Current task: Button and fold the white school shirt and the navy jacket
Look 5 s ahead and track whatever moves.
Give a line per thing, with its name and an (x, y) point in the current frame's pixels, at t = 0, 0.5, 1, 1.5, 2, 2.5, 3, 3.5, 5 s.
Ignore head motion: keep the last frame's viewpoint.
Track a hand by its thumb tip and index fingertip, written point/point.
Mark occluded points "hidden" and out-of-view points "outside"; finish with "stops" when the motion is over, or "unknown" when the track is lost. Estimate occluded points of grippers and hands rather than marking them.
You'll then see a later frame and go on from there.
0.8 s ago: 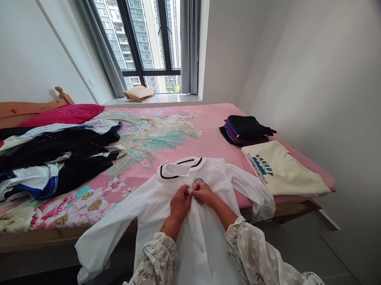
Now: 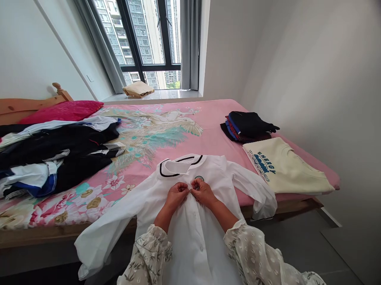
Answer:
white school shirt with dark collar trim: (193, 215) (193, 213) (189, 208) (188, 205) (190, 202) (189, 203) (190, 203) stops
left hand: (188, 190)/(188, 187) (186, 188)/(188, 190) (180, 178)/(184, 176) (180, 180)/(182, 177) (185, 171)/(186, 172) (184, 176)/(185, 176) stops
right hand: (191, 190)/(193, 186) (195, 181)/(191, 181) (192, 174)/(187, 174) (188, 172)/(186, 174) (190, 173)/(187, 173) (190, 175)/(188, 174) (190, 175)/(188, 175) (190, 174)/(188, 175) (188, 173)/(192, 173)

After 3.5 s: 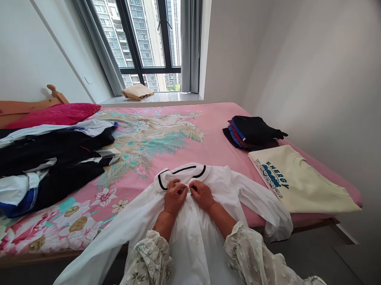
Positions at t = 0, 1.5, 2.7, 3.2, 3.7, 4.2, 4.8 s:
white school shirt with dark collar trim: (192, 225) (194, 227) (193, 229) (194, 230) (187, 233) (175, 239) (153, 282)
left hand: (185, 188)/(186, 188) (187, 189)/(188, 188) (186, 188)/(188, 188) (186, 189)/(189, 188) (165, 202)/(170, 195) unknown
right hand: (191, 188)/(190, 189) (189, 187)/(194, 187) (191, 188)/(192, 188) (192, 187)/(192, 187) (191, 185)/(193, 185) (163, 189)/(170, 191) (113, 254)/(100, 265)

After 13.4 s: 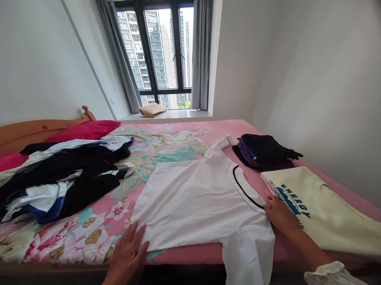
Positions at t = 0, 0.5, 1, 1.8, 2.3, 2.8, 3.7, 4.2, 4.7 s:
white school shirt with dark collar trim: (196, 207) (189, 200) (189, 188) (188, 191) (190, 187) (194, 190) (195, 193) (194, 196) (193, 200)
left hand: (144, 240)/(145, 226) (150, 173)/(151, 172) (164, 158)/(162, 160) (162, 160)/(159, 164) (162, 160)/(159, 163) (169, 152)/(168, 153) (190, 182)/(191, 173) (146, 195)/(140, 194) unknown
right hand: (264, 202)/(265, 198) (218, 212)/(212, 202) (217, 208)/(213, 202) unknown

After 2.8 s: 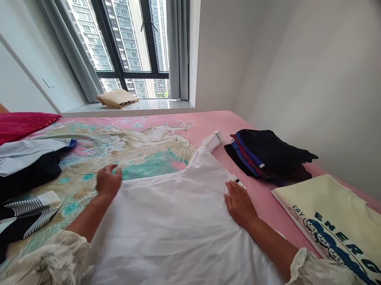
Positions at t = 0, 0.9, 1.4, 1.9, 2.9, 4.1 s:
white school shirt with dark collar trim: (176, 231) (178, 250) (175, 258) (175, 255) (203, 253) (204, 250)
left hand: (129, 170)/(128, 171) (167, 233)/(169, 209) outside/(51, 282) unknown

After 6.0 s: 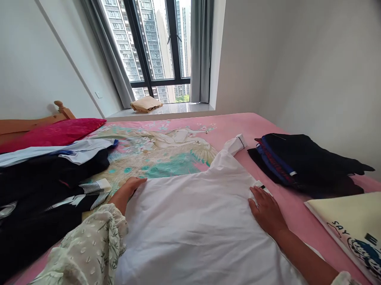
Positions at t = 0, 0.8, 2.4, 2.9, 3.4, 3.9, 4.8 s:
white school shirt with dark collar trim: (193, 231) (194, 234) (204, 248) (202, 270) (201, 250) (201, 264) (207, 270)
left hand: (149, 178)/(144, 182) (219, 222)/(219, 202) unknown
right hand: (252, 198)/(251, 188) (253, 198)/(251, 188) (250, 223)/(249, 207) (250, 224)/(250, 207) (250, 224)/(250, 208) (250, 224)/(250, 207) (228, 282)/(224, 248)

